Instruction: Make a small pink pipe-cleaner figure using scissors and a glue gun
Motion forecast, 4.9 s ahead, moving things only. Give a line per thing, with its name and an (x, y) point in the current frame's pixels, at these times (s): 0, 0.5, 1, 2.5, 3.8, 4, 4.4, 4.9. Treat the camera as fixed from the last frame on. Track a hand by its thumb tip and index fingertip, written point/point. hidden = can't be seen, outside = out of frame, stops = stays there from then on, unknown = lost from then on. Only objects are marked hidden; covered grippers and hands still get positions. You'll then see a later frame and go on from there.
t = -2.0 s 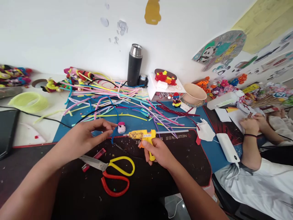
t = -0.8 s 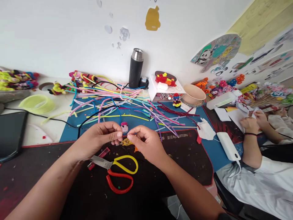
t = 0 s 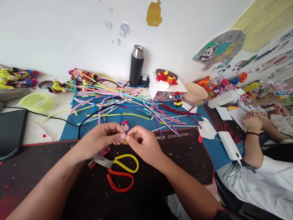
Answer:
small pink pipe-cleaner doll head: (125, 126) (125, 126) (125, 126) (129, 126) (131, 129) stops
tiny pipe-cleaner snippet: (126, 137) (126, 138) (129, 137) (133, 131) stops
left hand: (128, 136)/(125, 139) (129, 137)/(124, 140) (124, 124)/(118, 123) (128, 130)/(129, 121) (129, 132)/(132, 123) stops
right hand: (126, 138)/(129, 139) (125, 138)/(128, 140) (127, 135)/(132, 138) (133, 130)/(136, 133) stops

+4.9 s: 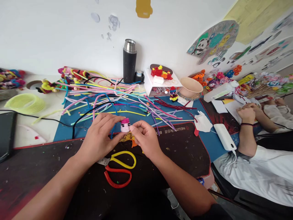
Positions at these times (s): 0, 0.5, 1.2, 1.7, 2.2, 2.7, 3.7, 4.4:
small pink pipe-cleaner doll head: (125, 125) (125, 125) (126, 126) (125, 125) (125, 125) (125, 125) (121, 121) (123, 125)
right hand: (129, 125)/(133, 131) (128, 125)/(132, 131) (129, 126)/(132, 131) (129, 125)/(132, 131) (129, 125)/(132, 131) (129, 125)/(132, 131) (138, 126)/(140, 132) (127, 132)/(123, 130)

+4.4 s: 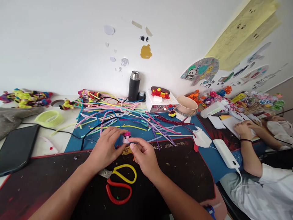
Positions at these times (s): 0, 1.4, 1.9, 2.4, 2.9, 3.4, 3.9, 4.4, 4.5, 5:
small pink pipe-cleaner doll head: (127, 137) (121, 131) (122, 131) (124, 133) (125, 134) (125, 134) (125, 134) (125, 134) (125, 134) (127, 136)
left hand: (126, 140)/(128, 133) (122, 135)/(122, 127) (122, 135)/(122, 127) (123, 137)/(124, 129) (124, 138)/(125, 129) (124, 138)/(125, 130) (125, 138)/(125, 130) (125, 138)/(125, 130) (125, 138)/(125, 130) (125, 139)/(128, 131)
right hand: (130, 143)/(127, 142) (142, 138)/(138, 143) (141, 139)/(137, 143) (132, 140)/(127, 137) (130, 141)/(125, 136) (130, 141)/(125, 136) (130, 141)/(125, 136) (131, 140)/(127, 136) (131, 140)/(127, 136) (130, 137)/(130, 139)

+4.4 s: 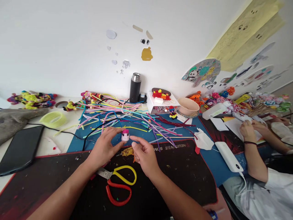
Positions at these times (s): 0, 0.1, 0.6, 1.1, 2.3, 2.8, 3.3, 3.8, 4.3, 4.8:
tiny pipe-cleaner snippet: hidden hidden (131, 139) (130, 141) (132, 143) (135, 145) (130, 145) stops
left hand: (125, 139)/(125, 131) (125, 139)/(125, 131) (126, 140)/(128, 132) (126, 141)/(130, 134) (125, 140)/(127, 133) (127, 140)/(126, 131) (128, 144)/(130, 145) stops
right hand: (131, 142)/(128, 137) (132, 142)/(128, 137) (130, 139)/(131, 140) (130, 139)/(132, 141) (131, 141)/(134, 145) (134, 143)/(136, 146) (130, 144)/(131, 147) stops

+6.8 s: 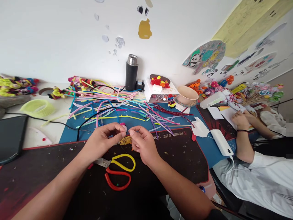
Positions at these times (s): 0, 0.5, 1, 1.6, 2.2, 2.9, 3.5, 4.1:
scissors with red and yellow handles: (113, 168) (113, 168) (112, 168) (112, 163) (124, 149) (127, 142) (125, 144) (124, 144)
tiny pipe-cleaner snippet: (126, 132) (121, 129) (118, 127) (107, 119) (94, 113) (102, 116) (108, 119) (108, 118)
left hand: (129, 132)/(125, 134) (124, 130)/(119, 132) (122, 128)/(117, 130) (109, 120)/(106, 121) (94, 112)/(91, 116) (106, 117)/(103, 121) (111, 120)/(107, 125) (112, 120)/(107, 124)
right hand: (129, 130)/(131, 133) (121, 142)/(123, 145) (114, 181)/(114, 163) (110, 171)/(111, 159) (126, 155)/(120, 151) (144, 137)/(115, 138) (117, 146)/(114, 141) (111, 149)/(112, 139)

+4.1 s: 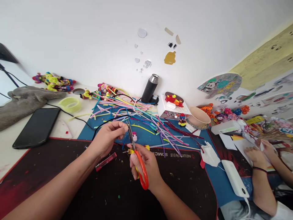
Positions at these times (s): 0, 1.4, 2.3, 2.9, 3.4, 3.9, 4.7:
right hand: (126, 156)/(125, 146) (126, 153)/(125, 146) (127, 151)/(124, 147) (123, 151)/(122, 147) (124, 154)/(124, 147) (128, 155)/(124, 148) (125, 155)/(122, 149)

